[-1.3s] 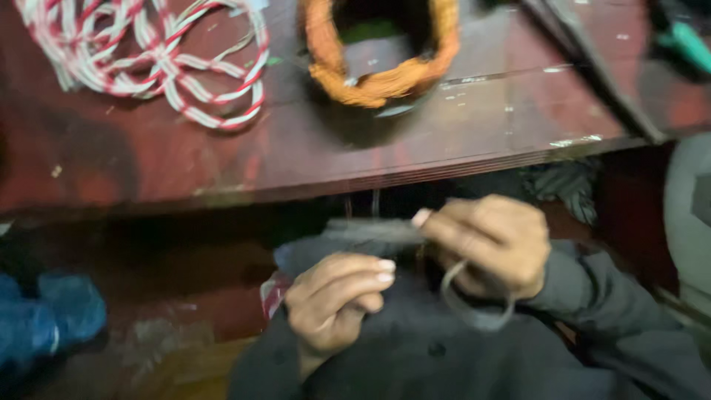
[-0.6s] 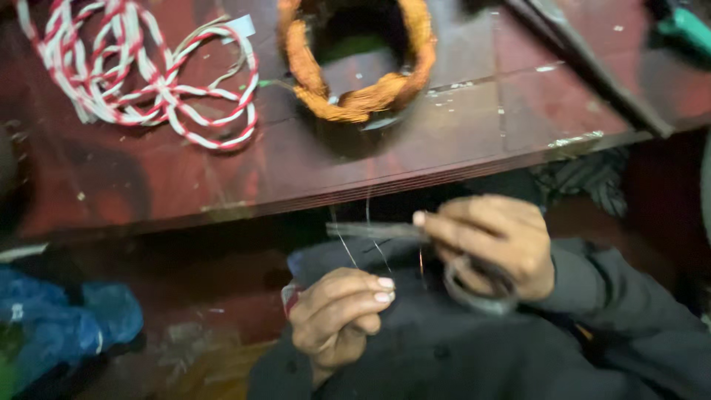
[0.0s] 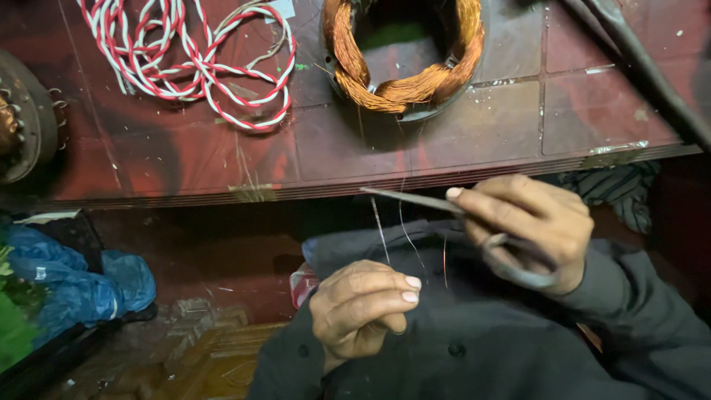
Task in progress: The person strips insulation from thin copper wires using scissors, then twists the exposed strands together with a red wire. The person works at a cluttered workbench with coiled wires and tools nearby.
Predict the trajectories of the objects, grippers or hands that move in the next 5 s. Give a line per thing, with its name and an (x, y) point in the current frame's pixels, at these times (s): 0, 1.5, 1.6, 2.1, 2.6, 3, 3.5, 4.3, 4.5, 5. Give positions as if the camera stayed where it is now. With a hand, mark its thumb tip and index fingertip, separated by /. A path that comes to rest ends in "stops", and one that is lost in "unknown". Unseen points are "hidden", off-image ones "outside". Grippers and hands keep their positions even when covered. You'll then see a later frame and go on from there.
metal scissors: (478, 224) (466, 218) (468, 218) (452, 213) (451, 219) (461, 218) (435, 228) (467, 252) (473, 235) (452, 216)
thin copper lead wire: (378, 222) (341, 172) (312, 142) (345, 153) (369, 217) (375, 217) (362, 217) (366, 211) (373, 219) (371, 216)
left hand: (407, 330)/(410, 299) (387, 241)/(398, 245) (335, 198)/(302, 180) (334, 234)/(308, 192) (367, 280)/(376, 272) (378, 298)/(388, 290) (378, 299)/(387, 292) (376, 303)/(375, 292) (369, 314)/(375, 303) (295, 232)/(272, 217)
right hand: (476, 221)/(461, 188) (457, 207)/(452, 188) (456, 208)/(454, 188) (445, 201)/(439, 181) (459, 214)/(437, 185) (459, 208)/(444, 185) (448, 232)/(424, 199) (487, 276)/(452, 222) (476, 246)/(457, 205) (448, 216)/(438, 188)

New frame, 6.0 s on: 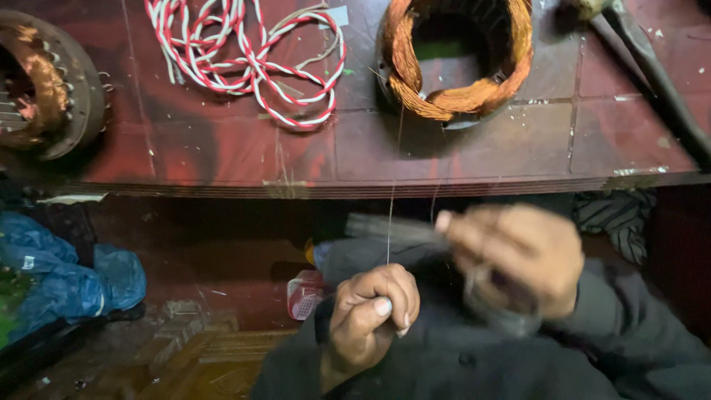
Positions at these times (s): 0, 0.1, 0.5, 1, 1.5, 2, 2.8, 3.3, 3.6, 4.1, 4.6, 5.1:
metal scissors: (458, 247) (468, 216) (459, 234) (456, 270) (454, 232) (454, 278) (472, 251) (472, 247) (541, 282) (678, 244) (686, 231) (682, 230)
thin copper lead wire: (391, 211) (388, 211) (382, 215) (388, 208) (363, 206) (396, 212) (394, 210) (384, 210) (394, 210) (393, 198) (409, 190) (428, 198)
thin copper lead wire: (433, 206) (433, 206) (433, 206) (433, 206) (433, 206) (433, 206) (433, 206) (433, 206) (433, 206) (433, 206) (433, 206) (462, 156)
left hand: (384, 306)/(397, 321) (384, 306)/(395, 322) (392, 308)/(406, 308) (400, 290)/(412, 283) (358, 236)/(340, 210) (383, 298)/(395, 317) (381, 296)/(392, 286) (380, 301)/(392, 299) (385, 321)/(401, 321) (400, 228)/(403, 215) (429, 196)/(458, 166) (441, 217)/(472, 184)
right hand: (462, 250)/(444, 219) (469, 220)/(462, 185) (472, 246)/(453, 207) (452, 266)/(440, 238) (451, 223)/(445, 202) (443, 268)/(429, 252) (470, 269)/(454, 221) (469, 253)/(462, 217) (524, 277)/(516, 255) (670, 255)/(640, 248) (673, 240)/(632, 233) (673, 238)/(632, 234)

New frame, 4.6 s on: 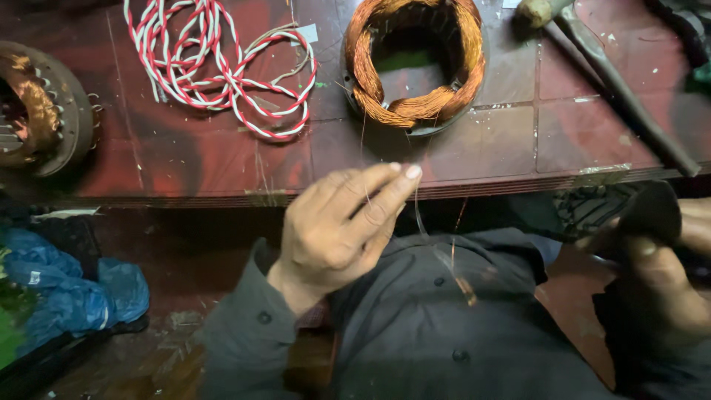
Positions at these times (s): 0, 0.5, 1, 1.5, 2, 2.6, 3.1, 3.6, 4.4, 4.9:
metal scissors: (655, 222) (650, 221) (629, 246) (588, 292) (477, 272) (456, 264) (456, 282) (470, 262) (516, 242) (464, 215)
thin copper lead wire: (368, 194) (389, 202) (339, 111) (378, 199) stops
thin copper lead wire: (418, 213) (427, 160) (418, 195) (411, 222) (405, 244) (397, 207) (397, 217) (394, 222) (384, 212) (382, 217)
left hand: (397, 200)/(416, 169) (411, 219)/(432, 186) (380, 159)/(358, 57) (399, 244)/(387, 203) (385, 271)/(398, 262) (383, 278)/(398, 276) (379, 284)/(395, 282) (382, 292)/(397, 290) (376, 275)/(379, 266) (354, 263)/(364, 257)
right hand: (642, 232)/(606, 227) (640, 230)/(604, 228) (614, 240)/(621, 222) (545, 291)/(539, 261) (475, 272)/(465, 251) (451, 266)/(439, 239) (451, 282)/(435, 254) (461, 259)/(448, 234) (504, 231)/(499, 210) (473, 206)/(462, 183)

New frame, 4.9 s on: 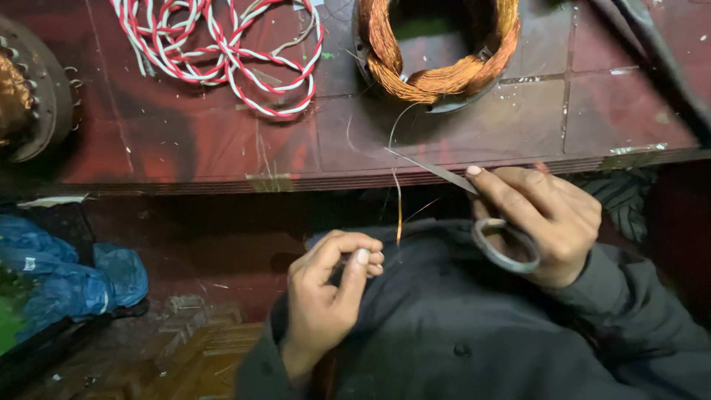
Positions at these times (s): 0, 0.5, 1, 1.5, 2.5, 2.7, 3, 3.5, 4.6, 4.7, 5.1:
metal scissors: (480, 198) (485, 205) (476, 250) (476, 264) (476, 201) (483, 196) (477, 257) (498, 227) (482, 199) (486, 198) (477, 219)
thin copper lead wire: (391, 200) (387, 205) (392, 205) (392, 213) (396, 215) (396, 215) (400, 214) (403, 199) (378, 190) (346, 168) (393, 209)
left hand: (363, 249)/(374, 243) (368, 257)/(364, 246) (374, 266)/(373, 250) (370, 270)/(372, 264) (340, 216)/(316, 190) (382, 265)/(385, 260) (387, 281)/(402, 276) (392, 287)/(400, 285) (380, 232)/(385, 222) (337, 209)/(323, 190) (383, 262)/(396, 263)
right hand: (488, 189)/(479, 165) (494, 219)/(484, 173) (471, 256)/(459, 222) (472, 268)/(461, 238) (479, 197)/(470, 173) (482, 188)/(474, 164) (468, 256)/(452, 231) (503, 233)/(474, 197) (481, 195)/(475, 171) (479, 194)/(477, 171) (479, 219)/(465, 190)

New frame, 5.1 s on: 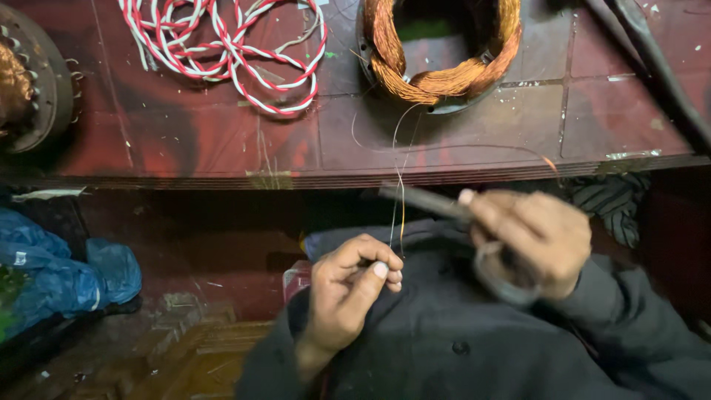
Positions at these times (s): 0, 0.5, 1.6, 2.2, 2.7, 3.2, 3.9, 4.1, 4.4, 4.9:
metal scissors: (480, 224) (472, 265) (478, 210) (470, 247) (467, 264) (490, 219) (471, 225) (464, 267) (543, 285) (656, 250)
thin copper lead wire: (396, 211) (395, 211) (391, 204) (397, 207) (394, 210) (394, 215) (396, 209) (395, 210) (377, 213) (377, 213)
left hand: (383, 264)/(396, 266) (383, 284)/(391, 288) (410, 275)/(395, 250) (391, 283)/(402, 286) (377, 287)/(386, 291) (378, 288)/(388, 292) (380, 287)/(390, 292) (378, 286)/(391, 290) (396, 325)/(404, 323) (375, 148)/(320, 83)
right hand: (482, 224)/(469, 195) (462, 256)/(451, 235) (474, 204)/(469, 180) (463, 242)/(453, 221) (455, 257)/(445, 238) (479, 208)/(477, 191) (473, 217)/(465, 193) (447, 256)/(444, 235) (532, 277)/(528, 250) (638, 264)/(629, 230)

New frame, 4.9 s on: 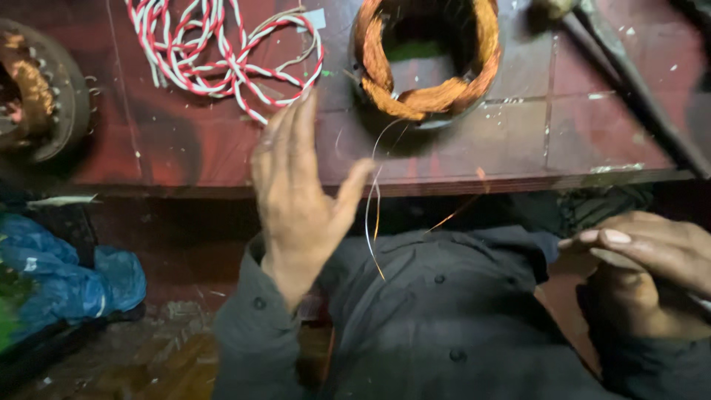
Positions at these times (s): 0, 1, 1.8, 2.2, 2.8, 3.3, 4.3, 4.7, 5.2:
metal scissors: (639, 267) (656, 238) (612, 280) (551, 286) (504, 275) (496, 237) (506, 257) (497, 274) (506, 219)
stator with bright copper windings: (428, 56) (424, 52) (430, 74) stops
thin copper lead wire: (450, 217) (450, 217) (420, 236) (408, 243) (421, 246) (430, 249) (436, 223) (440, 222) (434, 228)
left hand: (365, 163)/(309, 103) (409, 144)/(342, 21) (402, 250)/(393, 223) (391, 264)/(390, 247) (388, 268)/(383, 266) (413, 298)/(421, 295) (422, 320)/(425, 314) (429, 317)/(431, 308) (450, 288)/(460, 285)
right hand: (621, 280)/(613, 247) (621, 230)/(607, 205) (577, 246)/(578, 228) (532, 268)/(533, 252) (488, 260)/(493, 245) (497, 236)/(500, 219) (499, 251)/(493, 234) (491, 268)/(481, 250) (503, 214)/(507, 200)

